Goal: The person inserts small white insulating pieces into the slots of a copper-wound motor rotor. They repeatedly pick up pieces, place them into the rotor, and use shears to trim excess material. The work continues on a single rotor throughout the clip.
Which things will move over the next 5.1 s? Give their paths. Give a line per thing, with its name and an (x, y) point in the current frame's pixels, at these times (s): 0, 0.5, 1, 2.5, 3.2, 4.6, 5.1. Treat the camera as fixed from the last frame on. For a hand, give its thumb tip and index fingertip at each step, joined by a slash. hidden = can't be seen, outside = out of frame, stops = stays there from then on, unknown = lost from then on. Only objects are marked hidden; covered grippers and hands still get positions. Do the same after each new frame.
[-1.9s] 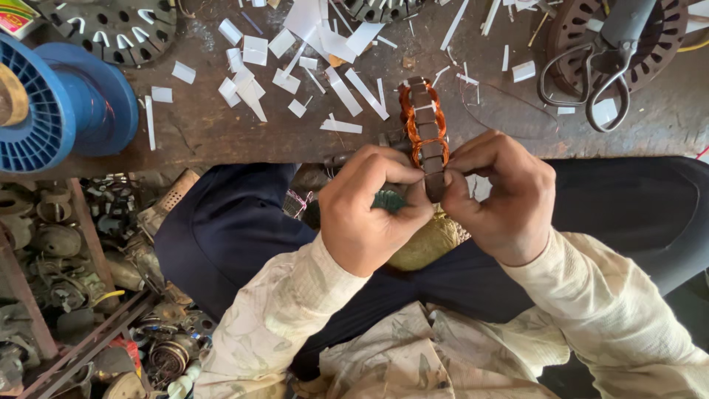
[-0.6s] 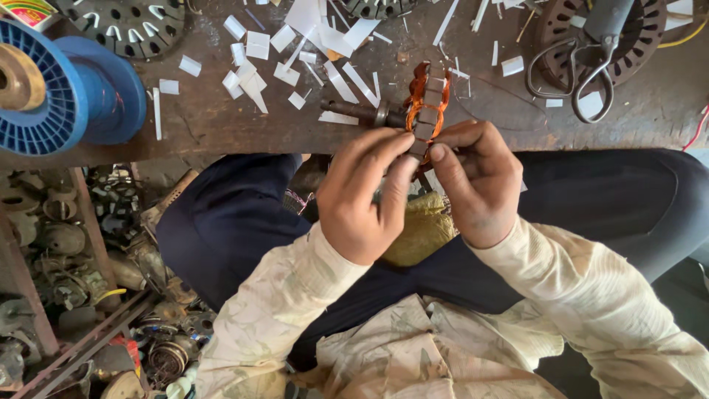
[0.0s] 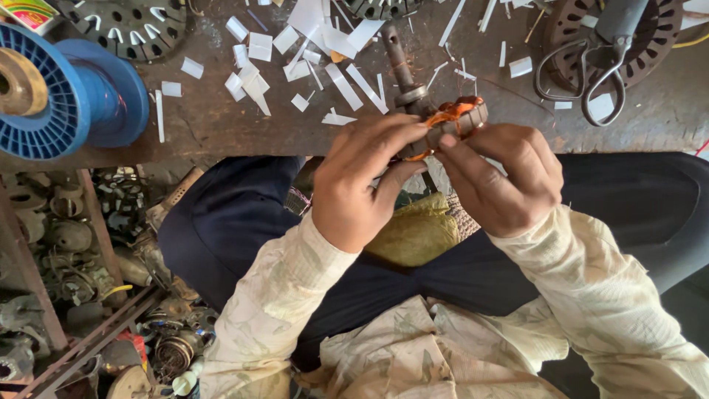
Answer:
copper-wound motor rotor: (438, 129) (442, 132) (445, 130) (449, 95) (451, 96) (442, 110) (428, 114)
large metal shears: (604, 42) (604, 42) (604, 42) (604, 42) (604, 42) (604, 42) (614, 23)
left hand: (422, 167)/(419, 125) (432, 167)/(436, 122) (443, 169)/(447, 124) (431, 107)/(434, 91) (432, 101)/(430, 103) (435, 93)/(438, 83) (258, 45)/(233, 38)
right hand: (440, 144)/(443, 133) (460, 145)/(469, 146) (465, 151)/(471, 143) (455, 110)/(463, 98) (458, 105)/(467, 94) (454, 119)/(462, 95) (604, 72)/(632, 40)

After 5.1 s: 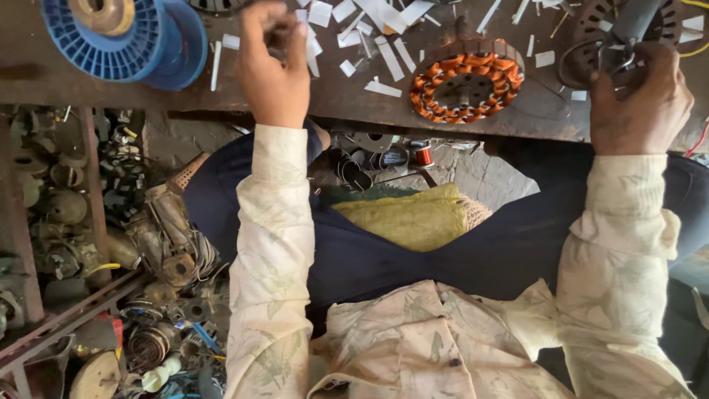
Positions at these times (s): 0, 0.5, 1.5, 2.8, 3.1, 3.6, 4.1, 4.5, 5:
large metal shears: (618, 42) (669, 60) (383, 128) (445, 141) (682, 97) (632, 48) stops
white insulating strip: hidden hidden (368, 71) (370, 49) stops
small white insulating piece: hidden hidden hidden (349, 90) (356, 88) (414, 96) (457, 164) (452, 168) (458, 168)
left hand: (308, 22)/(287, 11) (424, 10)/outside (363, 92)/(359, 77) (350, 94)/(346, 70) (356, 93)/(352, 75) (403, 105)/(404, 92) (448, 167)/(451, 155) (441, 167)/(447, 159) (453, 168)/(448, 159)
right hand: (606, 87)/(633, 60) (664, 98)/outside (379, 194)/(382, 161) (420, 208)/(436, 154) (642, 124)/(697, 98) (620, 89)/(642, 57) (459, 170)/(469, 161) (453, 172)/(462, 165) (460, 172)/(473, 161)

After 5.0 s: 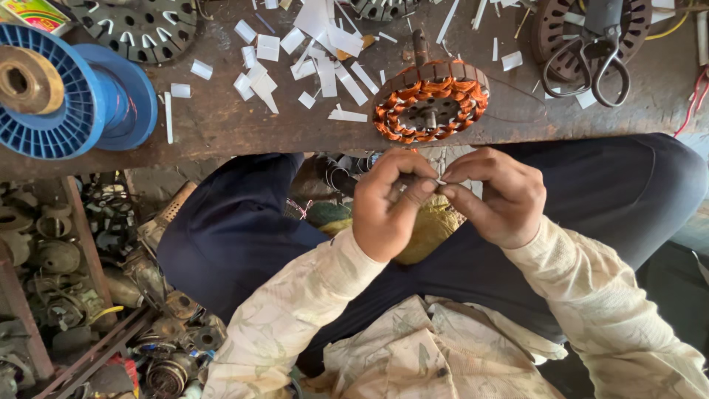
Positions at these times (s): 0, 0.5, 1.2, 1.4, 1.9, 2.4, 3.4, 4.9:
copper-wound motor rotor: (431, 103) (431, 103) (431, 103) (431, 103) (431, 103) (442, 99) (454, 112) (459, 119)
small white insulating piece: (440, 182) (437, 171) (429, 181) (431, 186) (448, 152) (470, 109) hidden hidden
left hand: (434, 182)/(428, 174) (438, 185)/(430, 159) (421, 177)/(417, 173) (421, 178)/(419, 174) (415, 127)/(396, 112) (429, 104)/(418, 88) (443, 126)/(441, 113) (446, 136)/(451, 127)
right hand: (443, 185)/(453, 173) (450, 176)/(450, 169) (438, 187)/(447, 173) (439, 183)/(449, 176) (511, 107)/(522, 105) (474, 108)/(474, 93) (489, 122)/(473, 110) (491, 136)/(482, 128)

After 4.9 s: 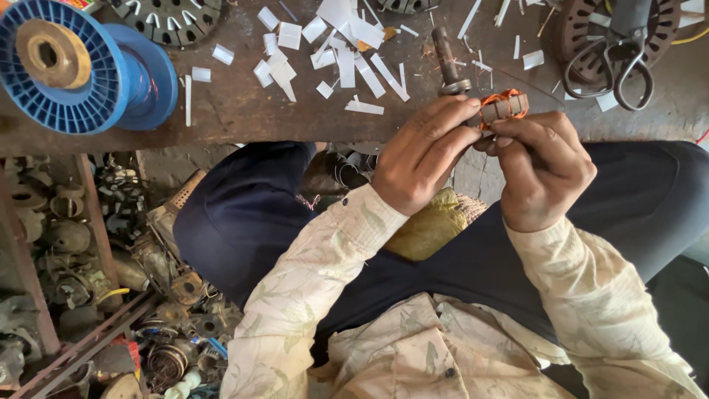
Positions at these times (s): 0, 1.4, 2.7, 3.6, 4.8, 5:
copper-wound motor rotor: (476, 115) (473, 113) (478, 130) stops
left hand: (461, 133)/(467, 124) (459, 134)/(467, 122) (479, 157)/(478, 152) (484, 159)/(467, 165) stops
right hand: (506, 135)/(498, 127) (494, 136)/(489, 121) (516, 150)/(516, 161) (503, 155)/(505, 162) (506, 153)/(504, 153) (508, 153)/(502, 149)

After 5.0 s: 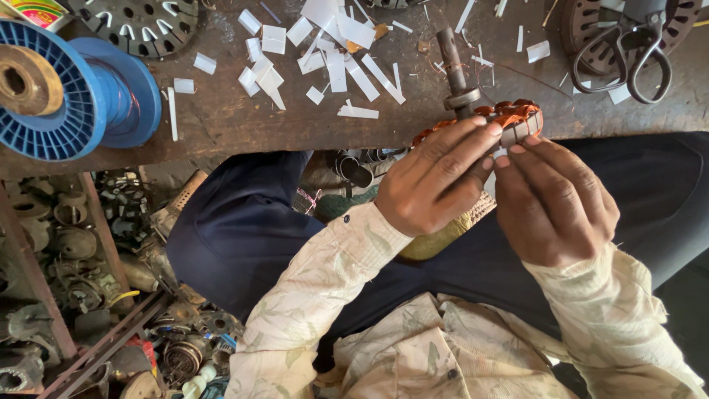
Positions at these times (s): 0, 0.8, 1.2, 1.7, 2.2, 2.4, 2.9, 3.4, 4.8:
copper-wound motor rotor: (481, 131) (481, 132) (479, 134) (479, 138) (475, 144) (476, 148) (476, 135) (463, 100) (455, 123)
left hand: (490, 160)/(468, 169) (490, 156)/(461, 167) (491, 158)/(459, 174) (487, 157)/(460, 172) (472, 166)/(471, 146) (471, 178)/(475, 155) (481, 162)/(475, 125) (452, 118)/(442, 74) (442, 142)/(451, 134)
right hand: (512, 155)/(505, 153) (490, 162)/(518, 137) (497, 155)/(519, 144) (492, 151)/(521, 147) (484, 172)/(507, 155) (485, 182)/(511, 166) (496, 146)/(515, 136) (495, 97)/(510, 81) (477, 132)/(496, 128)

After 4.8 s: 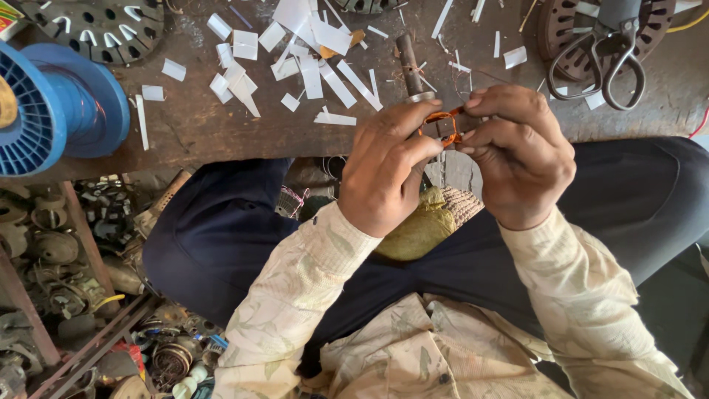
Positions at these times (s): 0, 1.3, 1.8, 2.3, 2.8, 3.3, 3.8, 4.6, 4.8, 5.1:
copper-wound motor rotor: (434, 129) (422, 138) (420, 137) (421, 132) (418, 110) stops
large metal shears: (610, 35) (610, 35) (610, 35) (610, 35) (610, 35) (610, 35) (615, 21) (631, 148) (608, 152) (563, 170)
white insulating strip: (311, 79) (311, 79) (311, 79) (311, 79) (311, 79) (311, 79) (311, 79) (311, 79) (311, 79) (326, 66)
left hand: (422, 148)/(429, 141) (408, 147)/(407, 153) (406, 144)/(402, 151) (411, 139)/(406, 148) (409, 123)/(407, 118) (423, 107)/(414, 96) (325, 77)/(299, 56) (307, 59)/(284, 34) (332, 53)/(305, 37) (349, 62)/(327, 58)
right hand: (456, 138)/(475, 134) (434, 145)/(449, 151) (432, 144)/(445, 147) (436, 136)/(450, 144) (442, 115)/(444, 118) (443, 105)/(450, 92) (596, 65)/(634, 21) (610, 159)/(651, 103) (574, 163)/(614, 117) (523, 193)/(557, 136)

